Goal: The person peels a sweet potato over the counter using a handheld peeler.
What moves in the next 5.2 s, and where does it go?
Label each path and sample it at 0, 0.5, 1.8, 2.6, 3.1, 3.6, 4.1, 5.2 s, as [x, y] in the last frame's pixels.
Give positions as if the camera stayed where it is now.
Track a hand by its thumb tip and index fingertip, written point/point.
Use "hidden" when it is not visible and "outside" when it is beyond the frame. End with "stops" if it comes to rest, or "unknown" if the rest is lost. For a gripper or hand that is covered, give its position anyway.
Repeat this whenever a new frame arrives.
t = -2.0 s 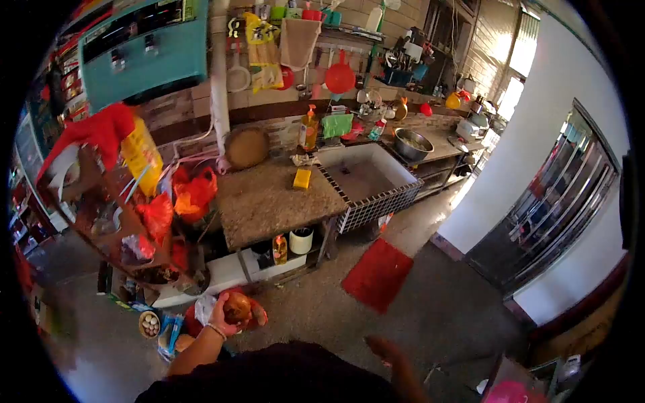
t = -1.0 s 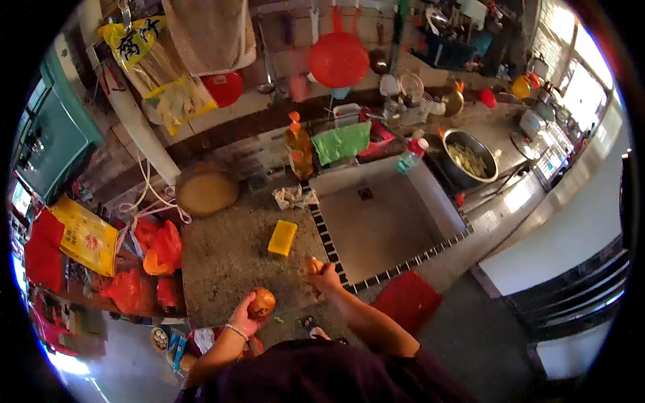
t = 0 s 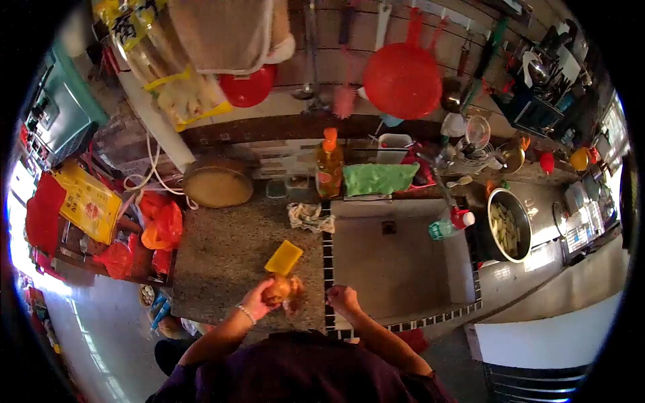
round sweet potato: [277, 290] [272, 306] [290, 367] [378, 339] [398, 338] [414, 325] [418, 343] [453, 338]
left hand: [269, 282]/[277, 283] [258, 297]/[266, 296] [271, 367]/[293, 360] [358, 342]/[376, 332] [384, 338]/[396, 328] [403, 323]/[413, 317] [411, 340]/[415, 334] [449, 345]/[442, 331]
right hand: [330, 296]/[329, 296] [410, 290]/[413, 293] [482, 324]/[485, 322] [493, 284]/[492, 281] [492, 285]/[491, 284] [498, 291]/[496, 291] [534, 256]/[533, 258] [490, 201]/[489, 196]

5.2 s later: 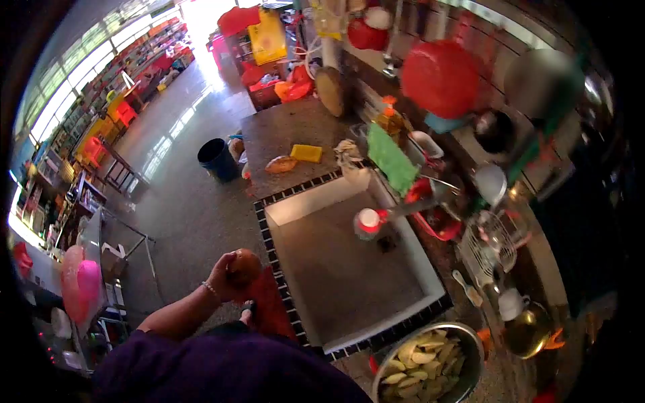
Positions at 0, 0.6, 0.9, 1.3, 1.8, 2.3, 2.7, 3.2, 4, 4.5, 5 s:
round sweet potato: [243, 268] [201, 174] [206, 149] [222, 116] [251, 121] [264, 116] [253, 113] [260, 120] [255, 111] stops
green handheld peeler: hidden [257, 259] [201, 143] [221, 107] [250, 108] [249, 117] [257, 105] [244, 116] [246, 115] [255, 104] [254, 109]
left hand: [232, 253]/[253, 257] [192, 165]/[211, 170] [196, 144]/[216, 144] [216, 110]/[229, 112] [251, 112]/[255, 116] [262, 106]/[264, 115] [253, 105]/[258, 112] [257, 111]/[259, 116] [253, 103]/[257, 110] stops
right hand: [454, 323]/[462, 323] [273, 232]/[289, 223] [210, 161]/[213, 143] [225, 119]/[231, 109] [251, 113]/[260, 112] [247, 122]/[255, 121] [256, 110]/[264, 111] [243, 120]/[251, 118] [245, 119]/[252, 118] [255, 108]/[263, 108] [254, 114]/[262, 113]

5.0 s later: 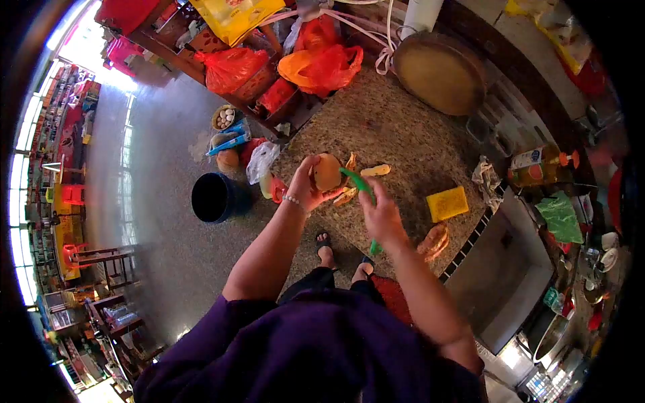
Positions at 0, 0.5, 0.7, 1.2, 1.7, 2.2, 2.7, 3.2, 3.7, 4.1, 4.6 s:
green handheld peeler: [360, 184] [339, 214] [355, 194] [350, 196] [373, 180] [352, 196] [355, 170] [347, 218] [353, 200] [372, 185] [349, 208]
left hand: [317, 155]/[330, 160] [309, 148]/[319, 154] [308, 145]/[323, 150] [315, 156]/[333, 160] [314, 158]/[331, 159] [317, 152]/[326, 158] [319, 159]/[333, 163] [321, 156]/[329, 161] [321, 157]/[328, 163] [311, 162]/[332, 165] [318, 157]/[330, 161]
right hand: [361, 192]/[366, 177] [344, 216]/[351, 200] [358, 205]/[363, 190] [348, 211]/[358, 191] [374, 190]/[379, 175] [351, 207]/[357, 189] [359, 177]/[362, 168] [348, 224]/[356, 207] [351, 217]/[360, 197] [372, 203]/[375, 189] [347, 215]/[354, 197]

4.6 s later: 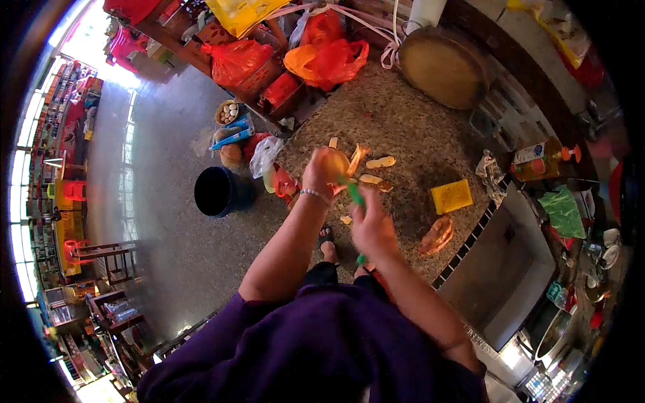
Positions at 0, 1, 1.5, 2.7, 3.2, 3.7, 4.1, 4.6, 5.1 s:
round sweet potato: [335, 164] [334, 158] [334, 164] [340, 163] [332, 158] [344, 173] [345, 178] [339, 163] [345, 175]
green handheld peeler: [356, 195] [356, 192] [350, 203] [362, 169] [372, 192] [371, 167] [366, 192] [367, 194] [365, 171]
left hand: [325, 146]/[336, 151] [314, 145]/[335, 144] [313, 155]/[333, 149] [319, 156]/[342, 147] [313, 146]/[333, 141] [328, 154]/[347, 156] [339, 162]/[343, 162] [328, 149]/[340, 150] [334, 157]/[343, 159]
right hand: [353, 202]/[361, 185] [357, 202]/[363, 187] [350, 211]/[355, 197] [363, 184]/[371, 164] [374, 208]/[377, 190] [371, 174]/[372, 157] [365, 203]/[374, 185] [369, 207]/[378, 193] [366, 181]/[369, 168]

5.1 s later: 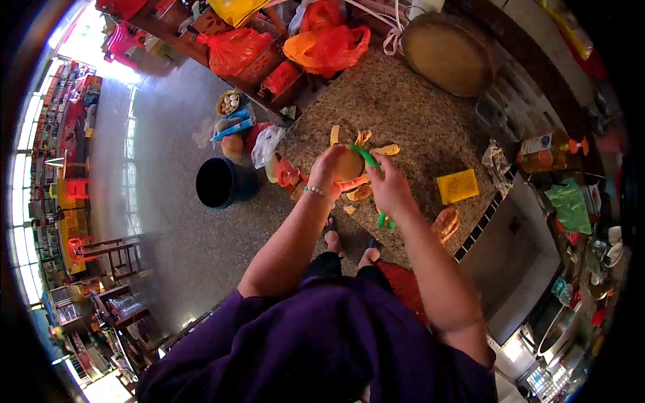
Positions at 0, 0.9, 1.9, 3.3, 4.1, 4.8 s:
round sweet potato: [348, 164] [335, 149] [349, 149] [348, 154] [346, 152] [347, 142]
green handheld peeler: [368, 159] [351, 202] [372, 166] [360, 197] [359, 191] [360, 179]
left hand: [336, 145]/[346, 148] [329, 133]/[334, 134] [332, 133]/[346, 133] [338, 138]/[340, 141] [338, 140]/[341, 142] [333, 128]/[340, 131]
right hand: [369, 170]/[372, 157] [360, 203]/[367, 187] [365, 182]/[377, 164] [361, 205]/[375, 189] [359, 201]/[371, 186] [357, 190]/[371, 179]

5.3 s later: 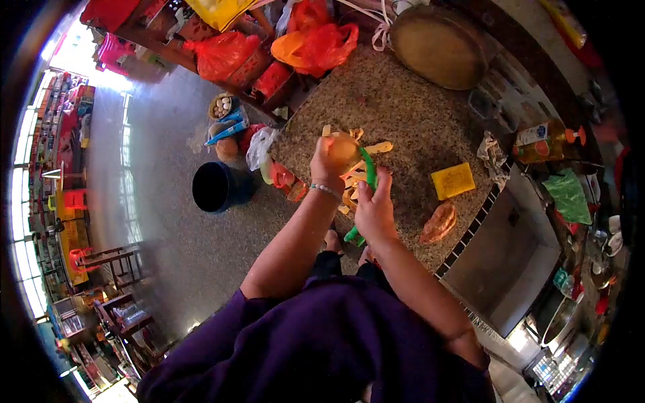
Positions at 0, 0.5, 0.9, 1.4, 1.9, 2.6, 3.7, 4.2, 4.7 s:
round sweet potato: [342, 152] [344, 149] [336, 147] [333, 154] [330, 146] [362, 172] [325, 146] [341, 161] [338, 147]
green handheld peeler: [369, 169] [366, 157] [349, 187] [366, 162] [355, 188] [389, 178] [353, 157] [356, 196] [360, 192]
left hand: [326, 136]/[337, 137] [323, 131]/[345, 130] [317, 133]/[329, 132] [316, 141]/[334, 135] [309, 136]/[326, 129] [355, 170]/[353, 148] [306, 135]/[331, 133] [328, 149]/[345, 153] [320, 132]/[337, 136]
right hand: [356, 186]/[370, 171] [362, 170]/[375, 152] [345, 203]/[356, 180] [363, 175]/[370, 161] [355, 205]/[361, 183] [380, 174]/[371, 176] [355, 177]/[361, 149] [353, 213]/[368, 189] [356, 207]/[371, 186]

